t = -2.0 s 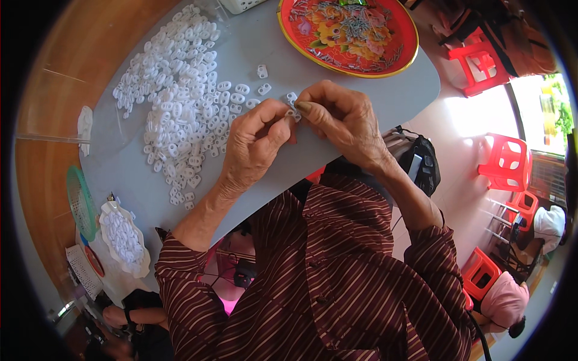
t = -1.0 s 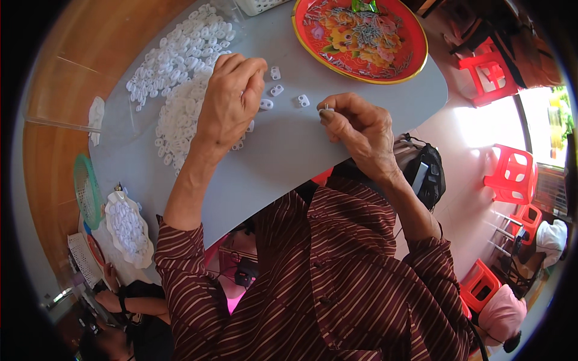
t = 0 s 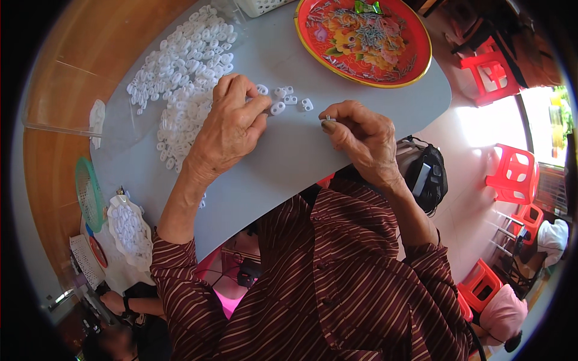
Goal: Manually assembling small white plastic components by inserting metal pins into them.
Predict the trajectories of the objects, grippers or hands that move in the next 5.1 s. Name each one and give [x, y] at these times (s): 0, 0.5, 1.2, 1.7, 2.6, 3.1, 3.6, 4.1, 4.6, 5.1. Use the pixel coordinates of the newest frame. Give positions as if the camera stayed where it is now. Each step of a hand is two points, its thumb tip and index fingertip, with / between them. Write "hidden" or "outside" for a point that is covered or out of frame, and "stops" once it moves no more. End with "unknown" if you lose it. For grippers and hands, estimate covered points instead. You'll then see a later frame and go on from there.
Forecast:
white two-hole plastic insert: [326, 121] [324, 123] [315, 121] [317, 119] [309, 130] [309, 135] [308, 139] [311, 140] stops
white oval plastic shell: [277, 108] [280, 107] [302, 122] [301, 112] [308, 120] [307, 126] [307, 132] [310, 136] stops
small metal pin: [328, 117] [325, 119] [316, 117] [317, 115] hidden hidden hidden hidden hidden hidden
left hand: [256, 119]/[265, 102] [274, 114]/[280, 97] [299, 131]/[302, 114] [293, 111]/[301, 125] [303, 120]/[298, 129] [297, 124]/[291, 131] [297, 129]/[294, 131] [298, 131]/[300, 131] [300, 131]/[300, 132] [302, 128]/[299, 135]
right hand: [325, 125]/[326, 122] [324, 126]/[324, 121] [317, 125]/[309, 119] [318, 127]/[314, 118] [313, 134]/[317, 111] [303, 148]/[308, 117] [306, 152]/[311, 128] [308, 151]/[318, 134] stops

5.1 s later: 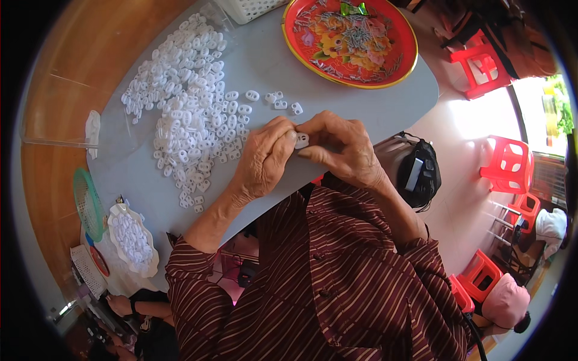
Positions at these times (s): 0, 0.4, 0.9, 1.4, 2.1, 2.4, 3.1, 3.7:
white two-hole plastic insert: [303, 143] [313, 88] hidden hidden hidden hidden hidden hidden
white oval plastic shell: [302, 139] [311, 85] hidden hidden hidden hidden hidden hidden
white two-hole plastic insert: [270, 97] [270, 97] [270, 97] [273, 98] [278, 98] [280, 98] [287, 116] [299, 143]
left hand: [292, 131]/[290, 138] [298, 143]/[299, 144] [305, 145]/[301, 146] [308, 145]/[306, 144] [305, 145]/[303, 144] [283, 123]/[293, 137] [278, 118]/[289, 118] [294, 142]/[299, 152]
right hand: [301, 152]/[305, 136] [317, 92]/[317, 86] [264, 69]/[263, 63] [260, 94]/[260, 90] [280, 96]/[280, 93] [289, 99]/[287, 94] [298, 119]/[295, 111] [336, 60]/[332, 54]

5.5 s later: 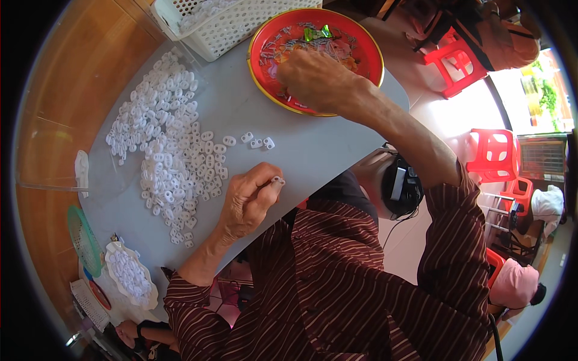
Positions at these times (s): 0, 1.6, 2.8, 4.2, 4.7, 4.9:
white two-hole plastic insert: [278, 181] [270, 166] [274, 169] [275, 167] [273, 166] [275, 161]
left hand: [275, 183]/[275, 186] [267, 169]/[270, 177] [271, 170]/[275, 174] [273, 173]/[274, 174] [271, 173]/[276, 172] [270, 172]/[272, 169]
right hand: [289, 83]/[287, 82] [278, 157]/[272, 144] [280, 163]/[280, 158] [281, 161]/[284, 160] [280, 166]/[282, 164] [280, 162]/[282, 159]

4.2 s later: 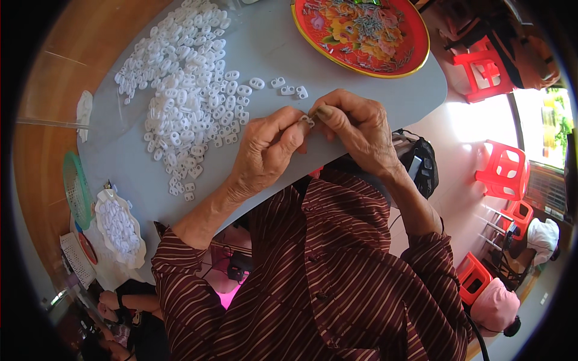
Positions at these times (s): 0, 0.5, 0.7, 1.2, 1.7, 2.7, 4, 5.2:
white two-hole plastic insert: [307, 121] [305, 119] [308, 114] [310, 117] [318, 104] [309, 110] [309, 112] [309, 121]
white oval plastic shell: [256, 83] [256, 83] [256, 83] [257, 81] [307, 99] [305, 94] [309, 103] [308, 112]
small metal pin: [312, 115] [305, 116] [309, 111] [311, 112] [316, 99] [311, 104] hidden hidden
left hand: [304, 126]/[303, 129] [302, 126]/[305, 128] [301, 124]/[303, 123] [248, 89]/[252, 79] [293, 110]/[301, 95] [295, 88]/[305, 99] [305, 102]/[298, 109] [296, 104]/[290, 110]
right hand: [316, 114]/[317, 116] [313, 121]/[314, 119] [314, 115]/[315, 114] [319, 116]/[316, 113] [326, 101]/[320, 99] [317, 110]/[320, 99] [318, 115]/[323, 101] [304, 134]/[312, 106]

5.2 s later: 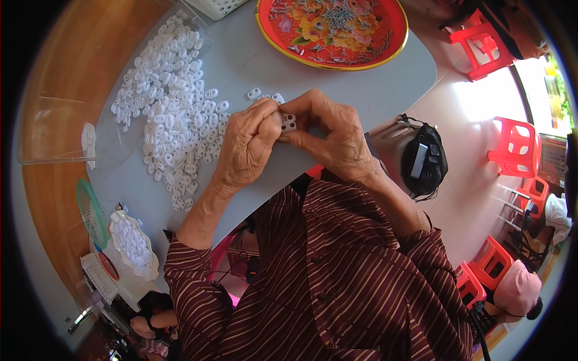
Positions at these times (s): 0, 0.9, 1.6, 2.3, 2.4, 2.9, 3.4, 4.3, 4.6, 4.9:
white two-hole plastic insert: hidden hidden hidden hidden [237, 92] [271, 98] [277, 109] [287, 115] stops
left hand: [274, 112]/[270, 118] [279, 117]/[283, 118] [290, 134]/[290, 142] [292, 135]/[295, 136] [290, 133]/[292, 140] [261, 97]/[266, 101] [273, 108]/[277, 115] [283, 117]/[284, 120] [283, 118]/[281, 121] [287, 116]/[285, 120]
right hand: [287, 140]/[290, 111] [291, 136]/[294, 119] outside [235, 93]/[233, 90] [246, 88]/[244, 82] [282, 94]/[281, 95] [308, 53]/[305, 48] [317, 13]/[315, 8] [307, 13]/[303, 13] [313, 14]/[314, 9]

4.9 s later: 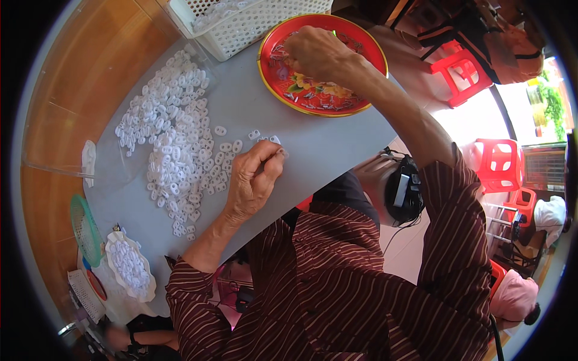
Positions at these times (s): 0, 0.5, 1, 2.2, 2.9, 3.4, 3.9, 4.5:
white two-hole plastic insert: [283, 152] [272, 147] [274, 145] [277, 147] [276, 146] [282, 142] [284, 142] [288, 136]
white oval plastic shell: [220, 131] [220, 131] [220, 131] [220, 131] [220, 131] [220, 131] [226, 124] [277, 134]
left hand: [281, 155]/[278, 159] [269, 147]/[273, 154] [268, 146]/[274, 152] [273, 151]/[274, 152] [274, 151]/[277, 152] [255, 149]/[257, 137] [223, 129]/[222, 123] [273, 140]/[278, 134]
right hand: [304, 60]/[305, 56] [295, 139]/[287, 132] [283, 138]/[280, 129] [284, 141]/[282, 139] [281, 138]/[284, 142] [286, 138]/[287, 139] [282, 145]/[283, 141] [288, 138]/[286, 136]

